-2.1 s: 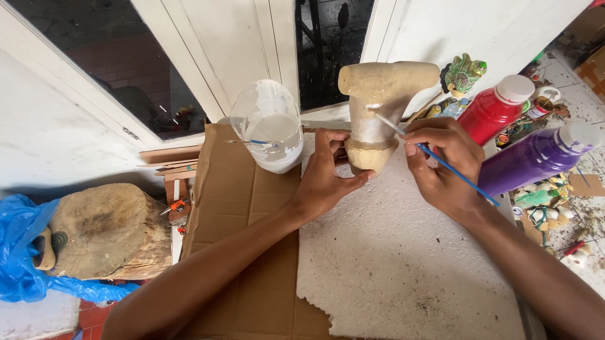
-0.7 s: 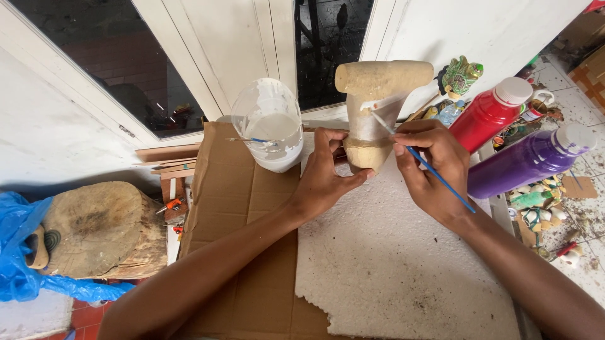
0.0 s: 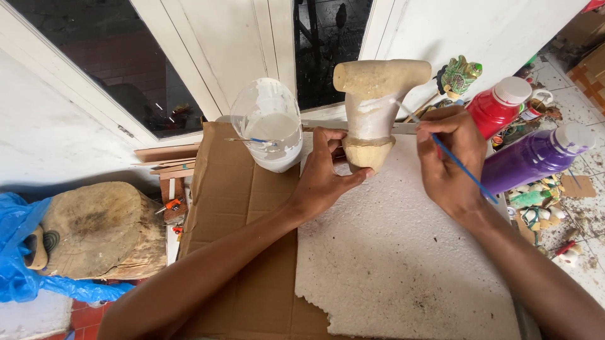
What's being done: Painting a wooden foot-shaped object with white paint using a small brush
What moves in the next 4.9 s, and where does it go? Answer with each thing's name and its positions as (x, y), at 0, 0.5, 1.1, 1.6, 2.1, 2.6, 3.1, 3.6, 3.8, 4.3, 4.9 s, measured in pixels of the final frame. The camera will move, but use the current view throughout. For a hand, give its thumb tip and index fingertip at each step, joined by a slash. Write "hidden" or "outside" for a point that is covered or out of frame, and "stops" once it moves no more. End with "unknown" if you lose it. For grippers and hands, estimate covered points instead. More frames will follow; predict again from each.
small blue-handled paintbrush: (444, 149) (436, 159) (431, 158) (444, 143) (413, 168) (430, 157) (443, 147) (406, 171) (419, 165) (418, 161) (430, 156)
right hand: (426, 125)/(425, 127) (417, 134)/(414, 135) (409, 135)/(406, 134) (434, 121)/(429, 122) (391, 147)/(390, 144) (413, 135)/(409, 134) (426, 127)/(426, 127) (382, 154)/(378, 152) (401, 143)/(398, 142) (399, 141)/(396, 142) (411, 136)/(411, 135)

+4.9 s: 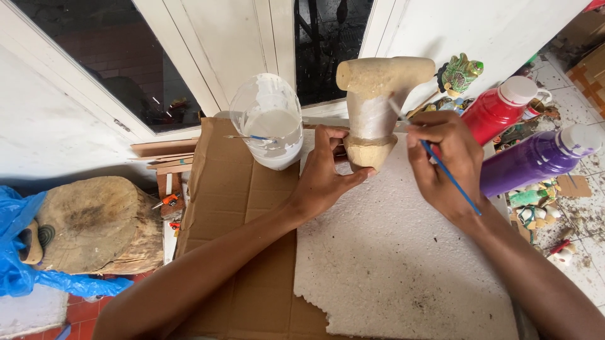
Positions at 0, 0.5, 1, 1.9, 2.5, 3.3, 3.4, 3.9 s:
wooden foot-shaped carving: (374, 108) (372, 107) (384, 92) (374, 106) (373, 105) (372, 105) (372, 105) (367, 101)
small blue-handled paintbrush: (434, 155) (426, 168) (298, 107) (465, 98) (457, 127) (429, 141) (436, 136) (443, 137)
left hand: (373, 172)/(346, 138) (372, 173)/(345, 138) (367, 168)/(355, 132) (372, 171)/(343, 139) (371, 170)/(343, 138) (370, 169)/(342, 134) (372, 169)/(342, 133) (367, 165)/(339, 125)
right hand: (415, 135)/(414, 133) (399, 152)/(394, 149) (285, 111)/(290, 112) (448, 92)/(460, 83) (444, 118)/(442, 113) (413, 130)/(411, 127) (423, 125)/(417, 122) (432, 119)/(424, 116)

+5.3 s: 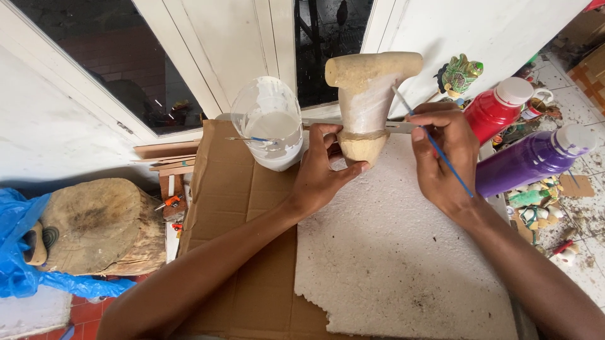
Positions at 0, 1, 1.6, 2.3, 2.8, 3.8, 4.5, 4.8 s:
small blue-handled paintbrush: (432, 141) (428, 135) (401, 162) (425, 152) (394, 161) (429, 135) (400, 167) (416, 164)
right hand: (421, 125)/(417, 120) (423, 119)/(414, 116) (385, 150)/(376, 146) (412, 132)/(403, 129) (379, 146)/(368, 144) (423, 116)/(412, 115) (387, 151)/(376, 147) (401, 145)/(391, 143)

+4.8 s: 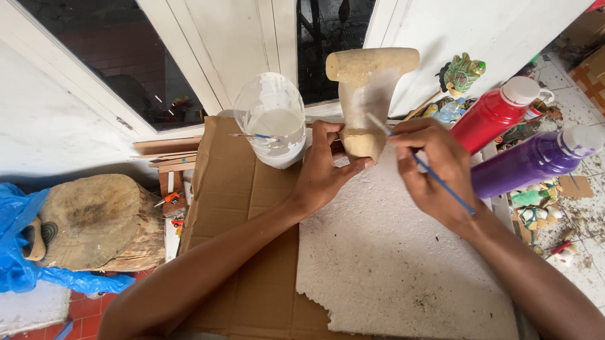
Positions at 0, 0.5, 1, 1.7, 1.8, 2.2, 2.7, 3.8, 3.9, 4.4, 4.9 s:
small blue-handled paintbrush: (420, 162) (412, 167) (413, 163) (440, 129) (445, 129) (423, 148) (443, 130) (432, 154) (433, 152) (437, 151) (454, 141)
right hand: (405, 143)/(395, 141) (395, 150)/(386, 152) (395, 147)/(385, 149) (440, 115)/(431, 110) (442, 114)/(433, 109) (410, 137)/(403, 132) (438, 114)/(430, 110) (413, 140)/(404, 142) (416, 139)/(408, 141) (418, 138)/(409, 140) (432, 130)/(434, 125)

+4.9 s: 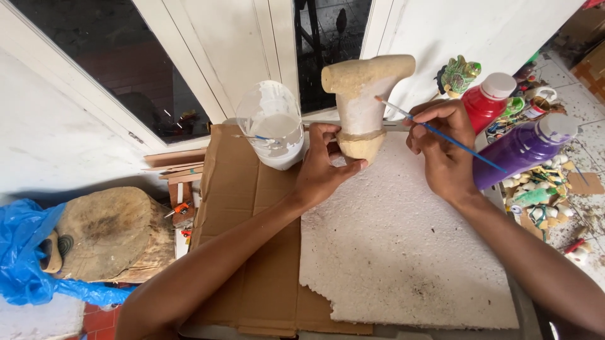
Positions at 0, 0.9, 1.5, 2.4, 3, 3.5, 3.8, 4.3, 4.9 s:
wooden foot-shaped carving: (362, 106) (362, 106) (364, 109) (365, 106) (368, 107) (368, 108) (366, 106) (365, 100) (372, 91)
small blue-handled paintbrush: (441, 135) (450, 134) (451, 134) (437, 144) (434, 142) (438, 140) (434, 139) (379, 140) (276, 112)
left hand: (364, 164)/(337, 129) (370, 171)/(350, 124) (367, 172)/(348, 123) (367, 170)/(349, 122) (368, 170)/(350, 122) (368, 170)/(350, 122) (368, 169)/(348, 121) (367, 164)/(357, 138) (360, 161)/(356, 158)
right hand: (420, 126)/(421, 121) (431, 120)/(432, 119) (431, 122)/(430, 121) (415, 135)/(412, 130) (423, 124)/(410, 121) (428, 121)/(412, 125) (424, 121)/(406, 125) (355, 134)/(354, 135) (288, 109)/(292, 121)

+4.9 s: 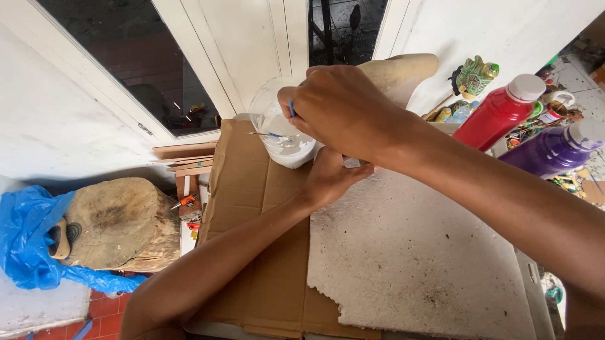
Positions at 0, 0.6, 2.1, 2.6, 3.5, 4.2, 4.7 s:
wooden foot-shaped carving: (392, 90) (395, 88) (383, 106) stops
small blue-handled paintbrush: (292, 109) (292, 102) (474, 130) (471, 125) (468, 129) (463, 136) (464, 131)
left hand: (376, 162)/(371, 159) (379, 162)/(367, 166) (383, 165)/(367, 120) stops
right hand: (304, 106)/(308, 118) (294, 101)/(299, 113) (464, 120)/(454, 114) (470, 111)/(454, 108) (463, 122)/(447, 116) (454, 124)/(440, 122) (457, 119)/(446, 119)

